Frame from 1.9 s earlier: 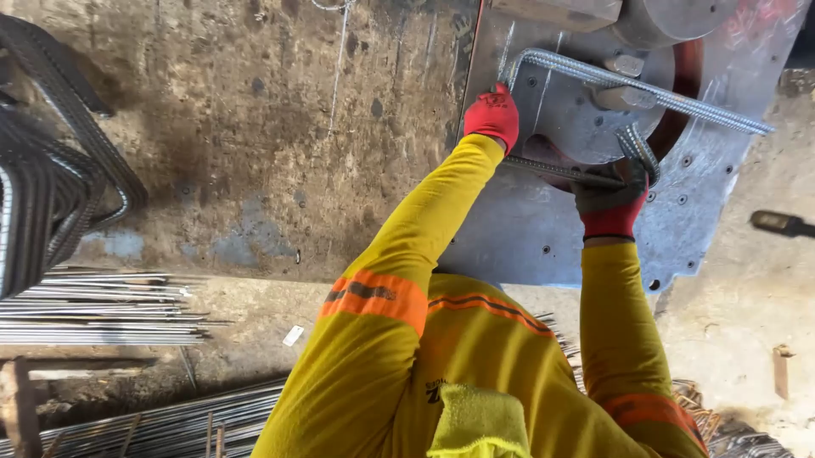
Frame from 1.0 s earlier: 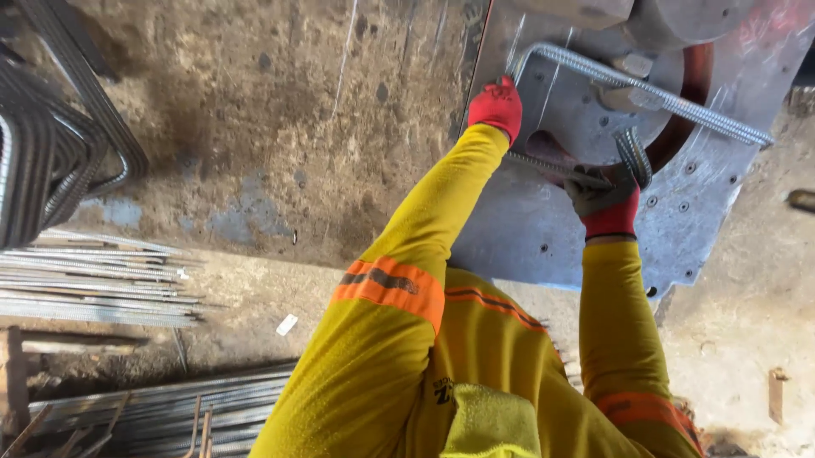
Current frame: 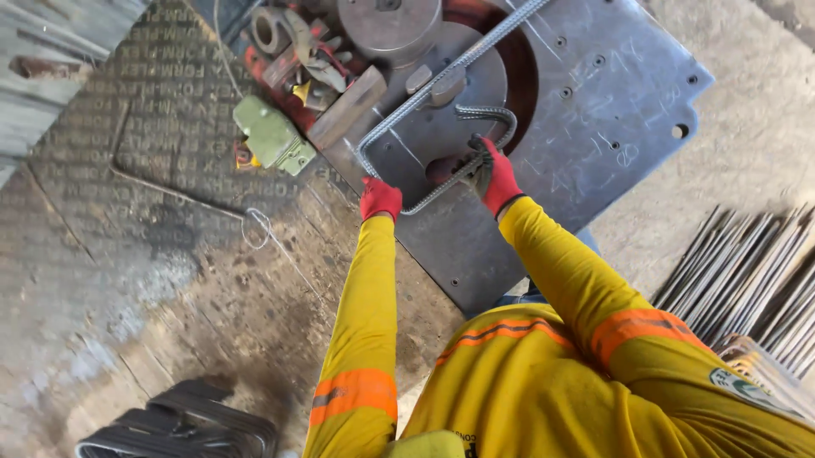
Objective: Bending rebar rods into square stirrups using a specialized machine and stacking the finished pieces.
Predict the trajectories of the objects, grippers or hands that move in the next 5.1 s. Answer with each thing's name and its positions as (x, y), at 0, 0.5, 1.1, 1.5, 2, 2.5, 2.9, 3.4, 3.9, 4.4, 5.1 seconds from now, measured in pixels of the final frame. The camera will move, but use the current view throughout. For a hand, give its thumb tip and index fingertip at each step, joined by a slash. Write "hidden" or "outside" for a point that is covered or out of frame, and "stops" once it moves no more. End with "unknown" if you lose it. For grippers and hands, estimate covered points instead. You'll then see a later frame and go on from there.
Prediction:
bundle of bent square rebar stirrups: (439, 134) (436, 137) (433, 139) (436, 137) (438, 139) (437, 140) (437, 139) (457, 132) (450, 134) (438, 128) (470, 131)
left hand: (392, 192)/(367, 183) (388, 193)/(369, 188) (385, 195)/(365, 189) (386, 193)/(367, 186) (387, 192)/(367, 187) (387, 193)/(367, 186) (387, 193)/(368, 187) (402, 170)/(360, 157) (403, 122)/(393, 117) (390, 146)/(382, 146) (418, 179)/(425, 168)
right hand: (469, 137)/(470, 144) (471, 143)/(477, 151) (467, 142)/(474, 150) (470, 142)/(473, 147) (461, 141)/(460, 150) (463, 144)/(462, 152) (467, 146)/(465, 152) (481, 132)/(478, 144) (470, 141)/(474, 140) (468, 112)/(480, 120) (481, 93)/(483, 88)

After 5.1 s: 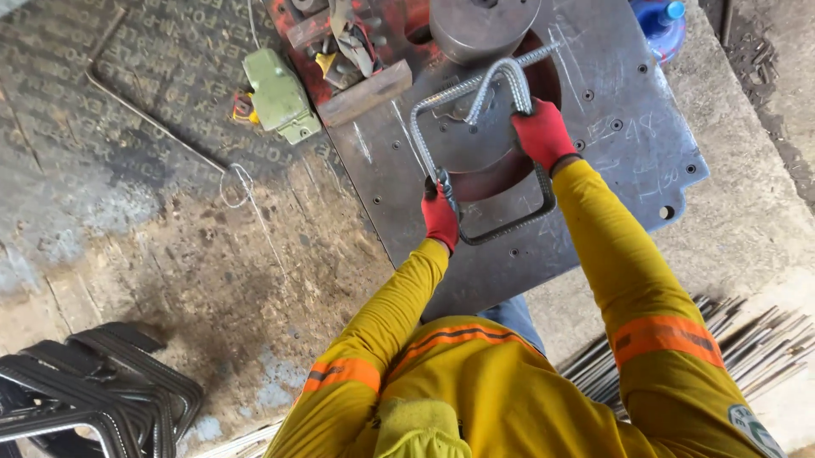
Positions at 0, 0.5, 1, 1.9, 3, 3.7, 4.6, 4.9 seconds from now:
bundle of bent square rebar stirrups: (486, 153) (475, 159) (470, 160) (477, 160) (480, 155) (501, 149) stops
left hand: (421, 183)/(431, 174) (432, 185)/(438, 181) (432, 176)/(433, 179) (428, 177)/(444, 182) (428, 189)/(443, 201) (450, 184)/(471, 197) (461, 177)/(480, 195) (458, 179)/(479, 194)
right hand: (510, 121)/(512, 116) (498, 125)/(500, 121) (521, 171)/(511, 174) (531, 163)/(521, 181) (536, 158)/(529, 183) (550, 153)/(540, 176) (539, 160)/(536, 176) (545, 156)/(542, 173)

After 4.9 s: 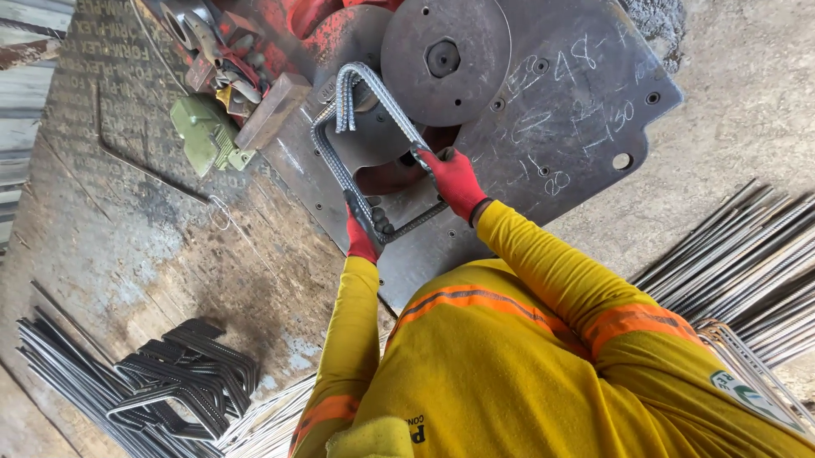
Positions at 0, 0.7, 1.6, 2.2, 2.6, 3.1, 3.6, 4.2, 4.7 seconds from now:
bundle of bent square rebar stirrups: (379, 155) (393, 152) (250, 357) (132, 425) (141, 420) stops
left hand: (344, 194)/(377, 198) (380, 201)/(379, 196) (255, 402)/(263, 395) (144, 451)/(157, 444) (161, 440)/(163, 437) outside/(179, 449) (385, 450)/(394, 455) (276, 450)/(281, 449) outside
right hand: (422, 151)/(431, 165) (421, 167)/(429, 173) (282, 375)/(281, 365) (144, 440)/(135, 424) (141, 448)/(141, 424) (291, 392)/(274, 370) (298, 384)/(282, 365) (282, 398)/(267, 382) (274, 414)/(258, 395)

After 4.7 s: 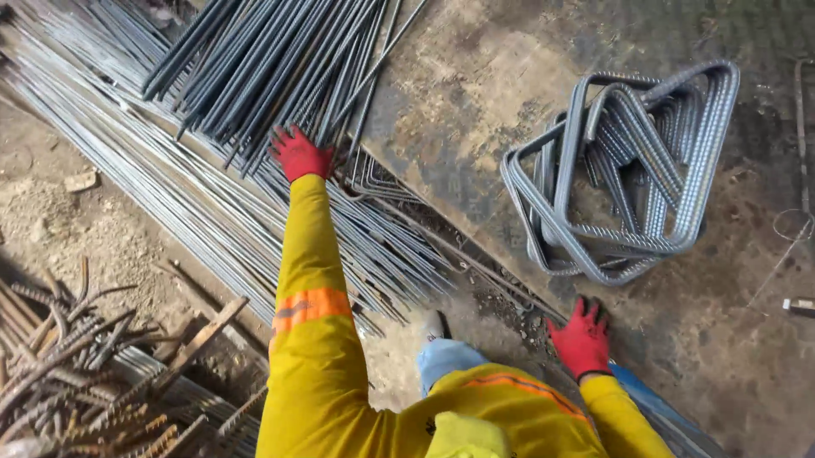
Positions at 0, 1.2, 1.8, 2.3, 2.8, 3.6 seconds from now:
bundle of straight rebar rods: hidden hidden (373, 67) (389, 37) (411, 56) (459, 199)
left hand: (333, 148)/(288, 124) (369, 144)/(339, 133) (364, 146)/(345, 124) (360, 108)/(347, 102) (400, 152)/(371, 141) (464, 358)/(449, 352)
right hand: (547, 320)/(583, 297) (537, 316)/(577, 295) (536, 314)/(576, 293) (539, 310)/(575, 287) (534, 315)/(575, 292) (496, 360)/(509, 337)

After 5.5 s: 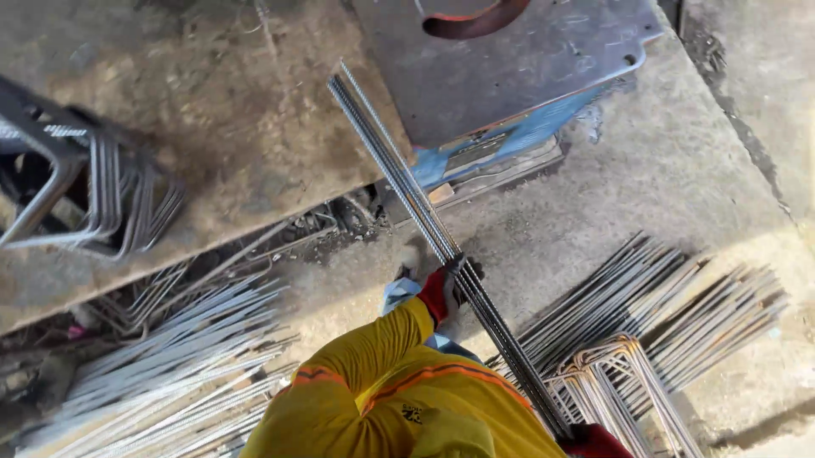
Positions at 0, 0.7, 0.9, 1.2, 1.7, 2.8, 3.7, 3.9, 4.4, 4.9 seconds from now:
bundle of straight rebar rods: (456, 267) (447, 124) (446, 117) (470, 120) (513, 141) (506, 130) (501, 135) (502, 130) (495, 136) (496, 141)
left hand: (463, 254)/(473, 259) (456, 123)/(459, 127) (455, 102)/(462, 112) (468, 99)/(477, 113) (497, 138)/(505, 146) (521, 140)/(515, 143) (515, 154)/(506, 163) (526, 139)/(517, 149) (505, 162)/(503, 166) (508, 159)/(503, 166)
right hand: (555, 439)/(579, 439) (524, 299)/(536, 308) (523, 302)/(523, 307) (558, 302)/(566, 311) (616, 223)/(634, 230) (592, 170)/(595, 170) (591, 168)/(584, 174) (597, 182)/(587, 182) (596, 181)/(605, 180) (592, 183)/(590, 189)

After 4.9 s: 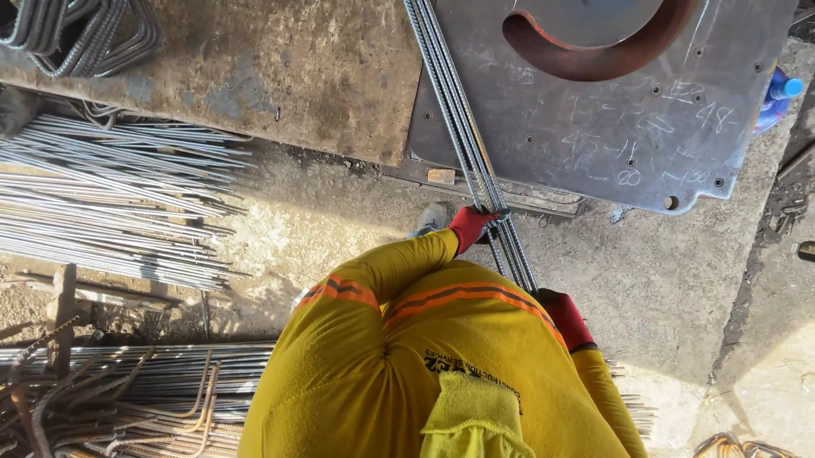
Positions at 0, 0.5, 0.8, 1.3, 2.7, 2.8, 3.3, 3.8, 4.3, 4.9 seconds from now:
bundle of straight rebar rods: (488, 197) (492, 199) (497, 200) (499, 199) (577, 92) (587, 88) (606, 31) outside outside outside
left hand: (498, 212)/(490, 212) (502, 214)/(501, 217) (509, 216)/(509, 220) (506, 211)/(504, 218) (570, 62)/(568, 74) (581, 52)/(582, 64) (632, 53)/(632, 32) outside outside outside
right hand: (531, 300)/(527, 302) (536, 308)/(538, 311) (538, 299)/(545, 312) (537, 303)/(548, 313) (728, 249)/(717, 253) (742, 234)/(733, 242) outside/(814, 162) outside outside outside

